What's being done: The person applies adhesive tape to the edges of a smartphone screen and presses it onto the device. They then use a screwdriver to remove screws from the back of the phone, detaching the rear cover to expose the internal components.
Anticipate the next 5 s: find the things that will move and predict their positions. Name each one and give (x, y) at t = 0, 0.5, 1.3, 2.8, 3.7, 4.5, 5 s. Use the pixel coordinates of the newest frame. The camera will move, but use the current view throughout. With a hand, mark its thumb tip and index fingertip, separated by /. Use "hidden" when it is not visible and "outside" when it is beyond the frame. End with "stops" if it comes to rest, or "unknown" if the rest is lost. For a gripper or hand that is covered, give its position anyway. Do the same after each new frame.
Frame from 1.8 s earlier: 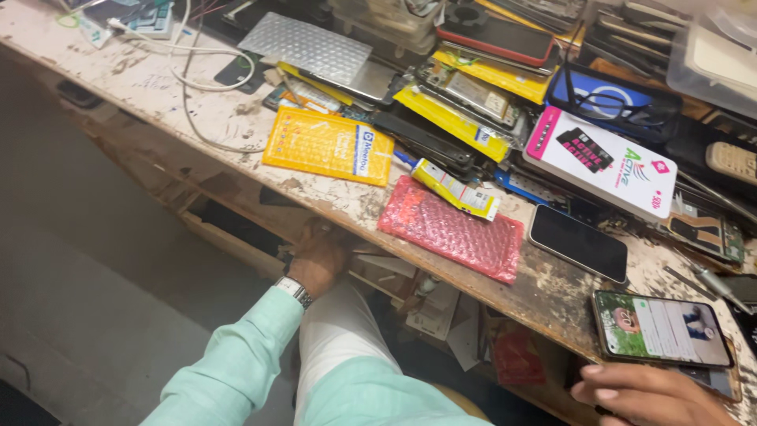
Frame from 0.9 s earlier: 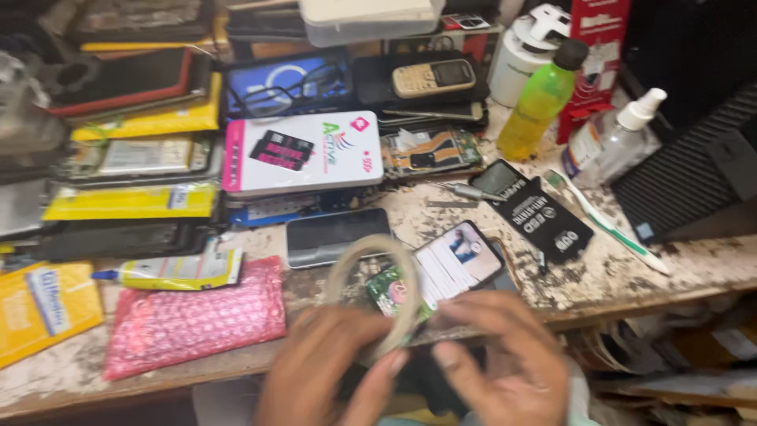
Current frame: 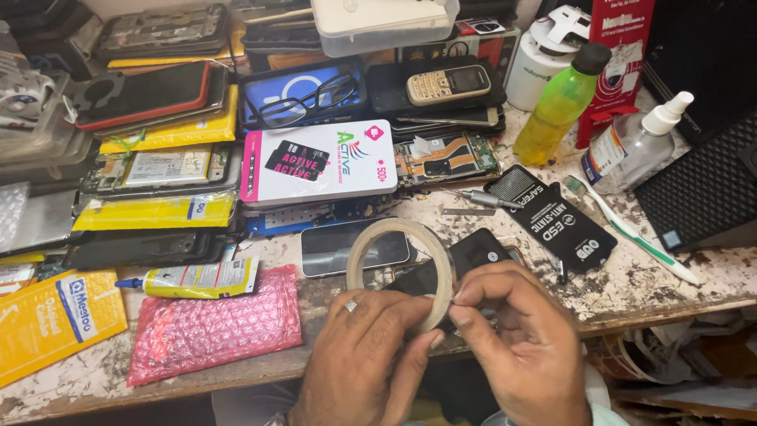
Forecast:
roll of thin adhesive tape: (400, 278) (391, 284) (399, 287) (386, 286) (376, 289) outside hidden
short strip of adhesive tape: hidden hidden hidden hidden (425, 336) (453, 337) (465, 338)
left hand: (431, 341)/(424, 308) (431, 345)/(419, 311) (425, 347)/(416, 315) (418, 352)/(407, 317) (404, 353)/(399, 316) outside (217, 370)/(208, 355)
right hand: (459, 315)/(465, 303) (451, 312)/(460, 301) (438, 328)/(447, 311) (442, 334)/(457, 297) (445, 342)/(468, 329) (439, 357)/(443, 356) (484, 355)/(494, 344)

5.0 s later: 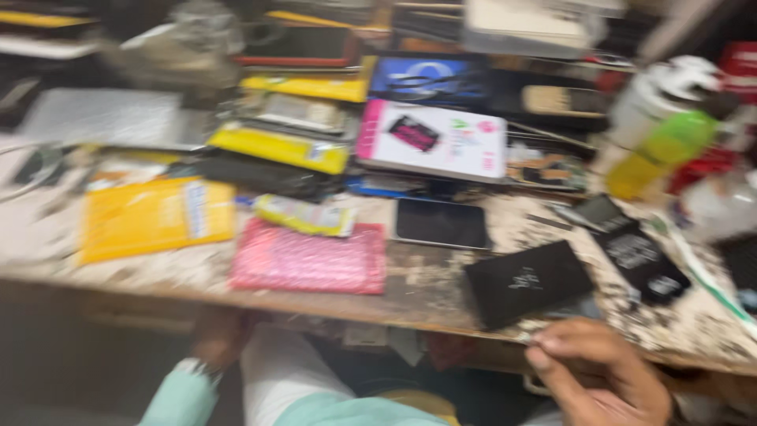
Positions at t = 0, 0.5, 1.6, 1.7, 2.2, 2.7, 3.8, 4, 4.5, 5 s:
short strip of adhesive tape: (528, 340) (546, 341) (505, 335) (508, 337) (511, 337) (508, 336) (533, 357) stops
left hand: (258, 314)/(252, 299) (243, 338)/(240, 323) (506, 344)/(506, 323) (511, 346)/(510, 330) (509, 344)/(508, 333) (504, 343)/(500, 336) (461, 310)/(464, 295) (521, 364)/(515, 344) (521, 353)/(516, 352) (526, 357)/(514, 350)
right hand: (542, 360)/(559, 351) (564, 362)/(569, 348) (528, 354)/(532, 332) (526, 353)/(530, 332) (521, 350)/(528, 336) (516, 346)/(524, 333) (545, 368)/(554, 353) (534, 369)/(541, 355) (535, 375)/(531, 354) (530, 368)/(531, 348)

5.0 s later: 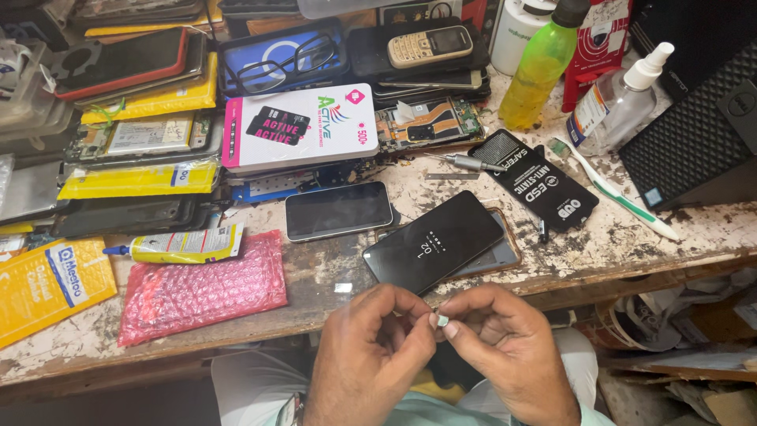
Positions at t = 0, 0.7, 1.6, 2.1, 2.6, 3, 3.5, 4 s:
right hand: (452, 328)/(449, 309) (450, 327)/(462, 304) (447, 325)/(467, 310) (448, 329)/(464, 305) (447, 329)/(472, 316) (452, 331)/(479, 321) (449, 331)/(452, 296) (444, 329)/(448, 316)

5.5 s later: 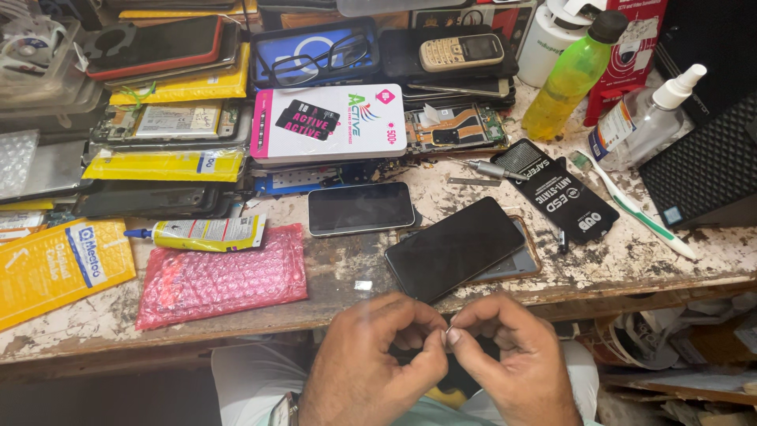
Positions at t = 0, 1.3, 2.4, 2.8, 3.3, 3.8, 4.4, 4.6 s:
short strip of adhesive tape: (447, 331) (444, 320) (438, 314) (440, 316) (438, 317) (440, 320) (439, 313) (434, 311)
left hand: (441, 344)/(434, 330) (443, 333)/(434, 322) (436, 327)/(423, 317) (436, 330)/(427, 317) (434, 331)/(422, 322) (433, 331)/(429, 320) (430, 325)/(425, 316) (425, 320)/(421, 315)
right hand: (454, 337)/(460, 325) (451, 327)/(456, 318) (445, 322)/(448, 314) (446, 322)/(451, 314) (446, 322)/(452, 315) (448, 324)/(449, 309) (459, 314)/(452, 309) (466, 308)/(454, 305)

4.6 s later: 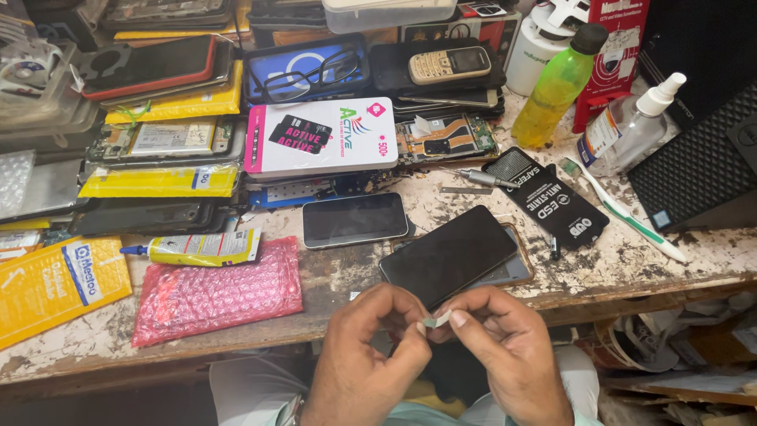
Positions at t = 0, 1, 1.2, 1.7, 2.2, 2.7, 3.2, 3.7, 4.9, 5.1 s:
short strip of adhesive tape: (428, 322) (439, 309) (450, 321) (446, 322) (454, 310) (482, 306) (442, 293) (440, 290) stops
small white tape backing piece: (442, 318) (549, 252) stops
left hand: (419, 332)/(415, 327) (423, 314)/(425, 312) (433, 325)/(437, 323) (434, 327)/(438, 326) (441, 325)/(444, 321) (434, 311)/(416, 247) (428, 306)/(414, 249) (429, 302)/(414, 248) stops
right hand: (460, 318)/(448, 315) (521, 305)/(540, 284) (451, 345)/(492, 320) (447, 331)/(465, 315) (467, 309)/(475, 300) (498, 310)/(502, 303) (453, 300)/(459, 289) (448, 293)/(458, 285) stops

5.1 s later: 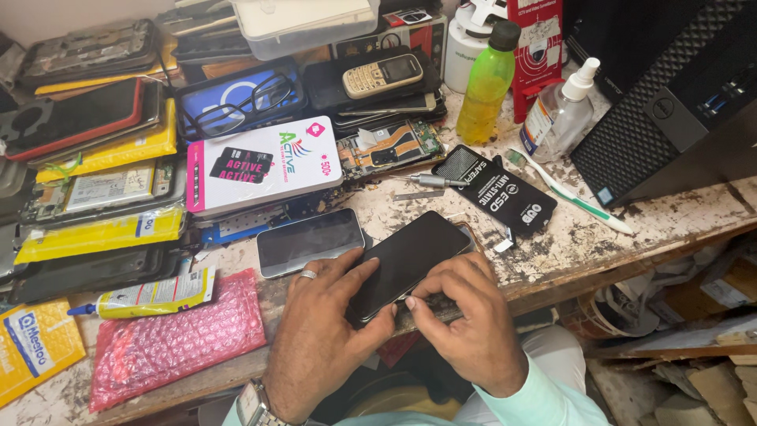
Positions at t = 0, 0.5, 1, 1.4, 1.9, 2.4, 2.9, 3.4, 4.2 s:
right hand: (415, 302)/(422, 296) (412, 302)/(415, 279) (409, 300)/(410, 282) (407, 307)/(406, 294) (418, 307)/(419, 298) (414, 303)/(413, 294) (413, 304)/(408, 293) (409, 298)/(412, 268) (424, 285)/(424, 259)

